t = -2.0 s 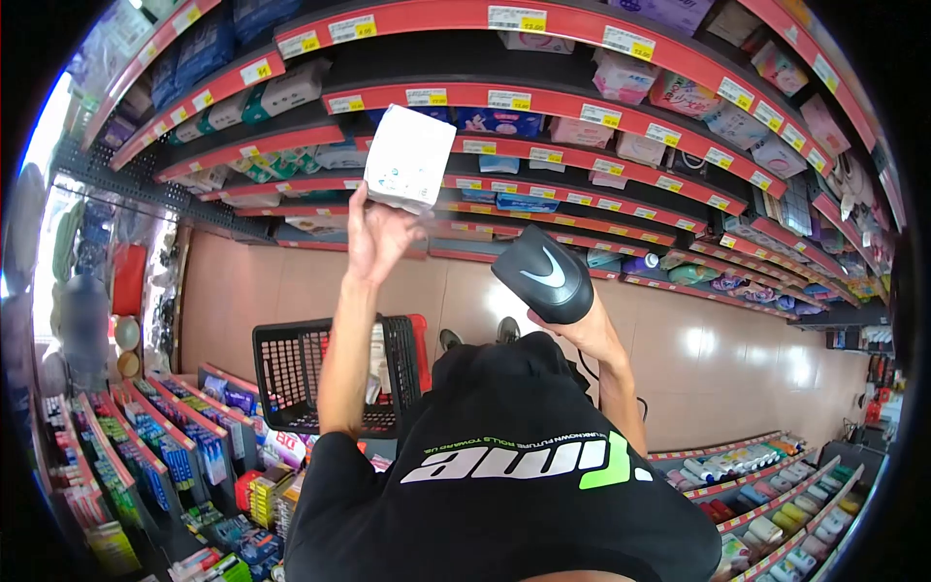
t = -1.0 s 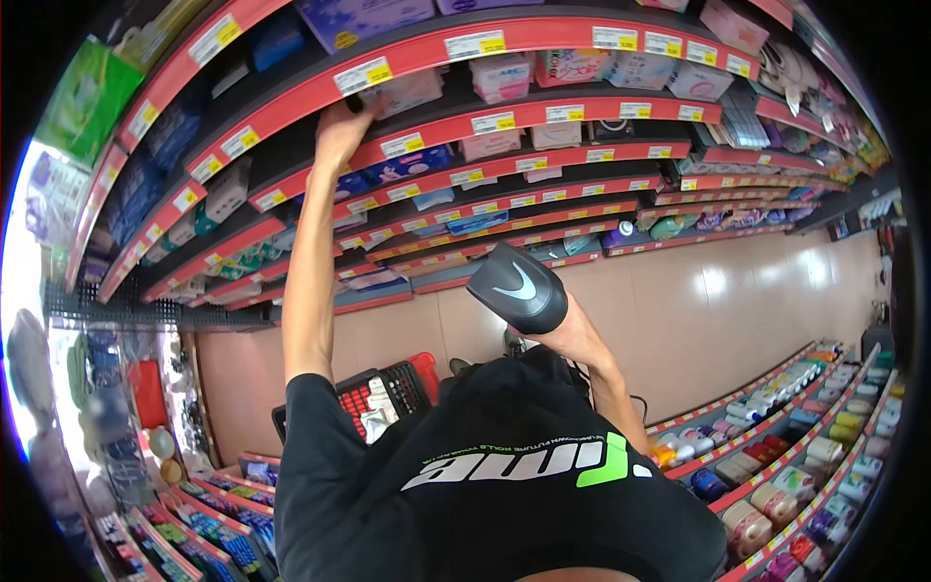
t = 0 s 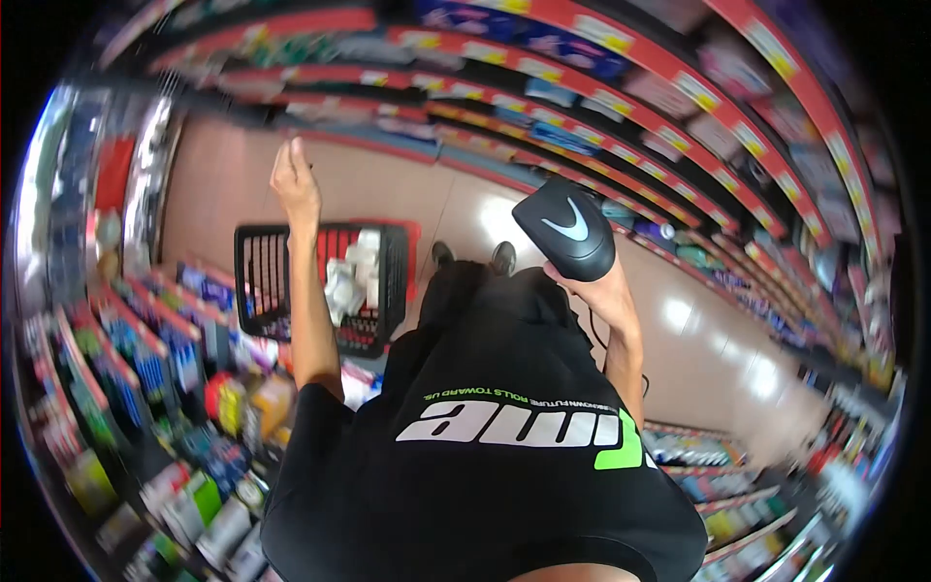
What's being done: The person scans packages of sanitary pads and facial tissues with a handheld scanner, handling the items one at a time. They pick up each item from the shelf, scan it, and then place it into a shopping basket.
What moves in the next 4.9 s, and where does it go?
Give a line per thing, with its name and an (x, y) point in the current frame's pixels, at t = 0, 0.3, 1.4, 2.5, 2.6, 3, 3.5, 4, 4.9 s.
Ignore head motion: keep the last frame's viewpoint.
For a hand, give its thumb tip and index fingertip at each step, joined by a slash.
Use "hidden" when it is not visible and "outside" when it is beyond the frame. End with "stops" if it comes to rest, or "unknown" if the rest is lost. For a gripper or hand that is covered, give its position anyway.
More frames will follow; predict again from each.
black handheld barcode scanner: (564, 228) (434, 238) (311, 280) (573, 270) (578, 271) (601, 256) (588, 248) (545, 229) (397, 250)
white pack with lilac pattern: hidden (310, 310) (280, 255) hidden hidden hidden hidden hidden hidden
left hand: (302, 144)/(306, 152) (325, 301)/(312, 302) (289, 288)/(273, 262) outside outside outside outside (454, 46)/(457, 25) (369, 230)/(352, 250)
right hand: (547, 268)/(554, 233) (429, 285)/(435, 238) (331, 318)/(329, 297) (543, 312)/(563, 284) (548, 315)/(566, 288) (572, 293)/(594, 266) (564, 291)/(578, 268) (520, 270)/(530, 248) (389, 286)/(401, 255)

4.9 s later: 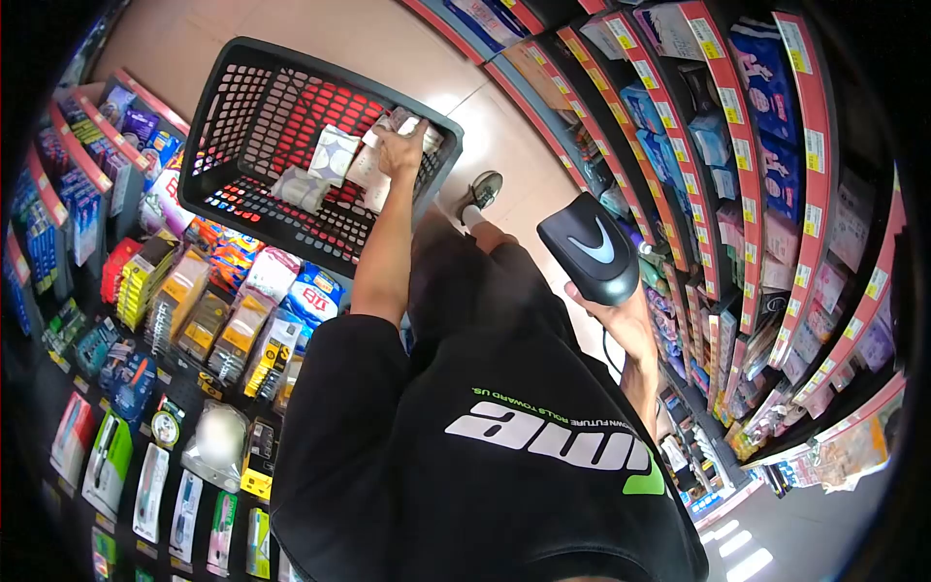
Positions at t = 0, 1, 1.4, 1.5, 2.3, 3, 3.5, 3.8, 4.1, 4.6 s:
black handheld barcode scanner: (589, 249) (633, 254) (713, 295) (714, 300) hidden hidden (689, 309) (635, 253) (613, 254) (599, 234)
long white sanitary pad pack: (409, 131) (476, 132) (834, 221) (857, 247) hidden hidden hidden hidden hidden hidden
long white sanitary pad pack: (367, 167) (367, 167) (367, 167) (367, 167) (367, 167) (367, 167) (367, 167) (367, 167) (371, 167) (348, 138)
left hand: (427, 122)/(380, 131) (405, 204)/(456, 184) (783, 134)/(849, 203) (814, 141)/(867, 210) unknown
right hand: (565, 290)/(580, 251) (634, 322)/(637, 270) (678, 343)/(712, 279) (678, 346)/(715, 283) unknown

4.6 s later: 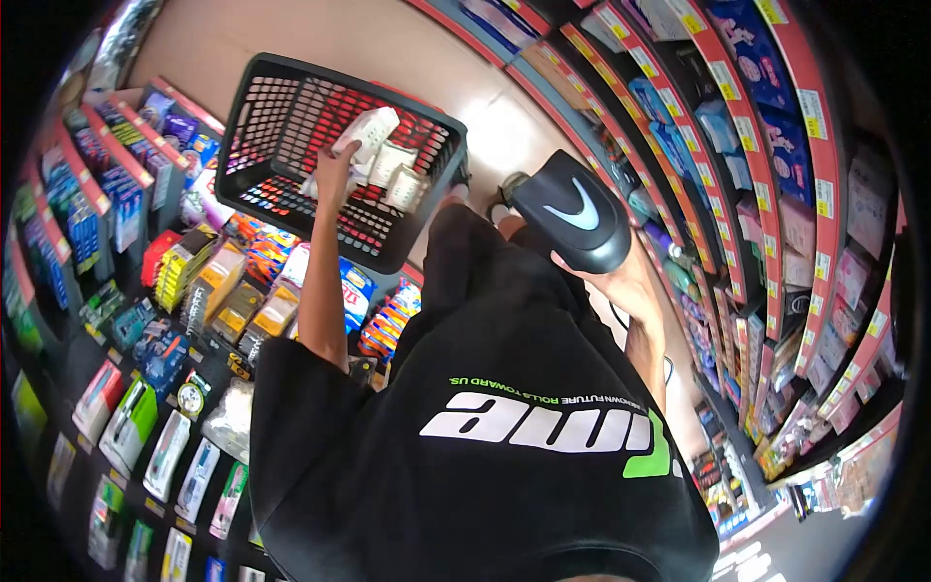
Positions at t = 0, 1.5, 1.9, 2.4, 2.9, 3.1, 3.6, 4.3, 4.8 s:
black handheld barcode scanner: (572, 212) (697, 252) (711, 295) (711, 338) (712, 324) (717, 319) (703, 270) (538, 215) (517, 205)
long white sanitary pad pack: (365, 140) (690, 46) (866, 148) hidden hidden hidden hidden hidden hidden
long cream-white sanitary pad pack: (406, 189) (406, 189) (406, 189) (406, 189) (406, 189) (406, 189) (406, 189) (409, 186) (398, 160)
left hand: (358, 144)/(336, 146) (601, 52)/(593, 10) unknown
right hand: (555, 268)/(567, 210) (663, 306)/(700, 228) (674, 337)/(716, 277) (683, 364)/(712, 325) (684, 352)/(706, 319) (689, 348)/(710, 316) (681, 301)/(693, 271) (538, 255)/(539, 225) (515, 252)/(516, 203)

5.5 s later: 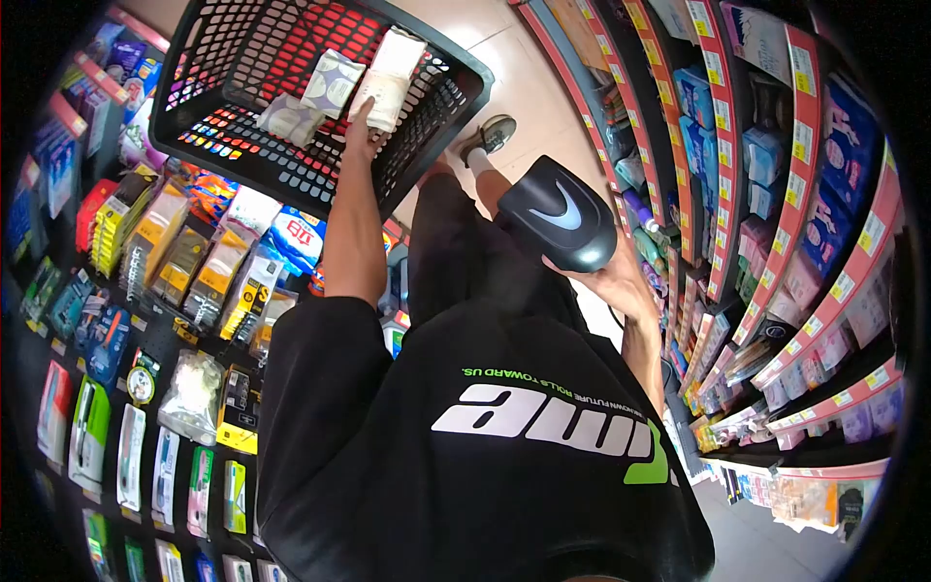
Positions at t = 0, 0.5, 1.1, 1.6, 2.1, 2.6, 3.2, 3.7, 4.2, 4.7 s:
black handheld barcode scanner: (559, 214) (643, 275) (768, 367) (769, 373) (792, 383) (747, 399) (735, 401) (728, 391) (686, 309) (603, 236)
long cream-white sanitary pad pack: (381, 96) (428, 111) (828, 412) (824, 297) (838, 306) hidden hidden (893, 267) hidden hidden
left hand: (371, 100)/(371, 106) (365, 131)/(369, 95) (754, 301)/(763, 390) (809, 238)/(781, 195) (836, 278)/(817, 194) unknown
right hand: (551, 266)/(559, 222) (603, 347)/(640, 257) (711, 401)/(777, 350) (713, 411)/(781, 352) (734, 423)/(797, 368) (706, 424)/(759, 382) (703, 425)/(740, 390) (693, 416)/(739, 376) (653, 356)/(681, 302) (577, 287)/(599, 230)

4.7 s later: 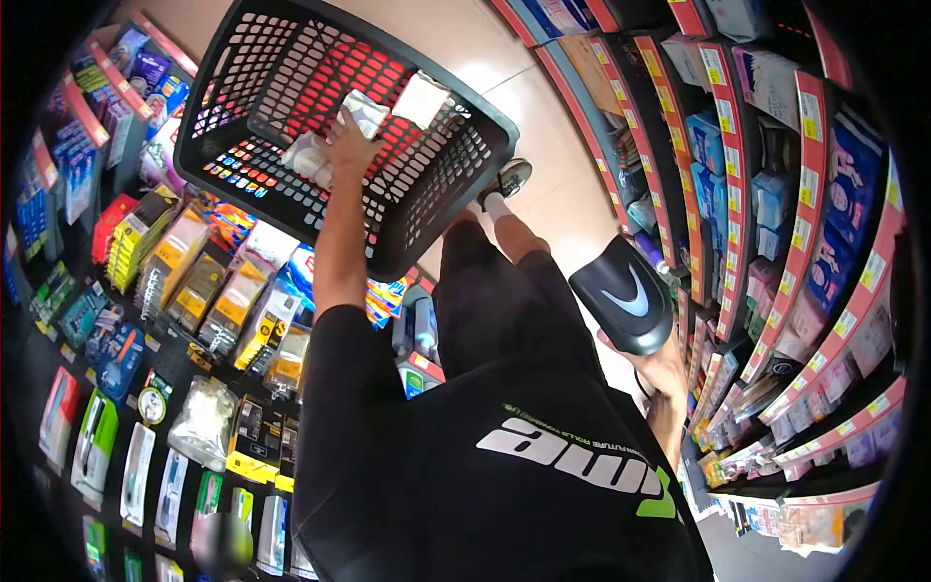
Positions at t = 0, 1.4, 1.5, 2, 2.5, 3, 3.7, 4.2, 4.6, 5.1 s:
black handheld barcode scanner: (623, 295) (777, 369) (780, 371) (782, 409) (766, 414) (771, 404) (635, 290) (628, 288) (656, 345) (688, 401)
lilac pack with cream circles: (362, 116) (707, 198) (734, 197) hidden (887, 305) stops
lilac pack with cream circles: (308, 157) (308, 157) (308, 157) (308, 157) hidden hidden (317, 156) (328, 132) (433, 127) (617, 178)
left hand: (381, 140)/(337, 110) (722, 225)/(754, 229) (753, 216)/(780, 221) unknown
right hand: (598, 344)/(618, 289) (731, 413)/(771, 360) (735, 415)/(777, 356) (746, 438)/(783, 396) (738, 436)/(768, 405) (742, 428)/(775, 393) (616, 355)/(638, 269) (592, 355)/(609, 295) (619, 409)/(659, 330) (661, 444)/(681, 403)

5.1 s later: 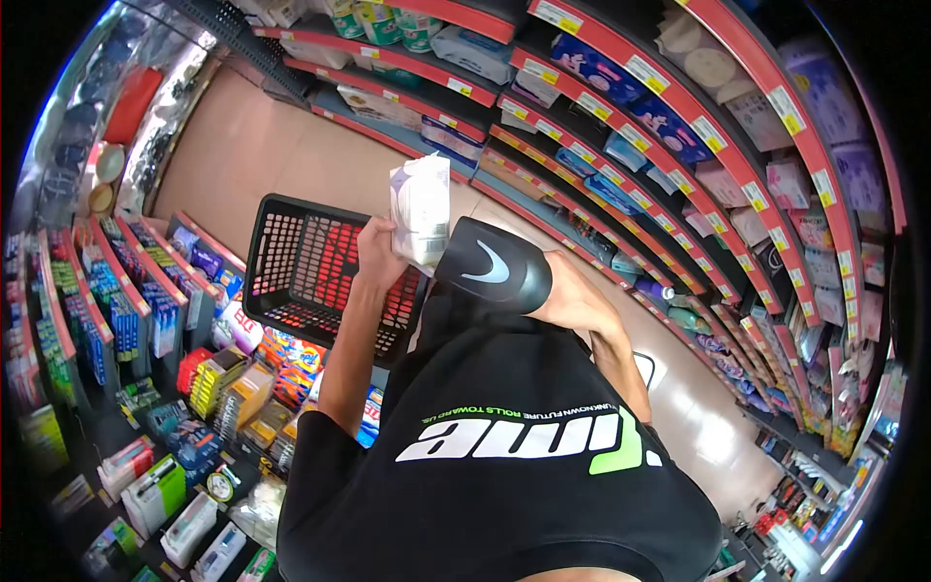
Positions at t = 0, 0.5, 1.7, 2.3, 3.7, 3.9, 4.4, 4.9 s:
black handheld barcode scanner: (493, 266) (593, 250) (631, 266) (639, 269) (631, 260) (569, 248) (496, 280) (408, 242)
lilac pack with cream circles: (420, 208) (506, 142) (625, 2) outside hidden hidden hidden hidden
small cream-white pack: (389, 249) (389, 249) (389, 249) (389, 249) (389, 249) (389, 249) (390, 246) (343, 232)
left hand: (392, 220)/(418, 195) (450, 167)/(469, 158) outside outside (496, 3)/outside (335, 192)/(338, 201) (402, 258)/(376, 259) (336, 248)/(328, 237)
right hand: (513, 313)/(504, 277) (578, 301)/(587, 228) (614, 312)/(632, 247) (625, 313)/(637, 266) (613, 300)/(629, 248) (558, 288)/(564, 252) (490, 317)/(496, 267) (412, 276)/(408, 243)

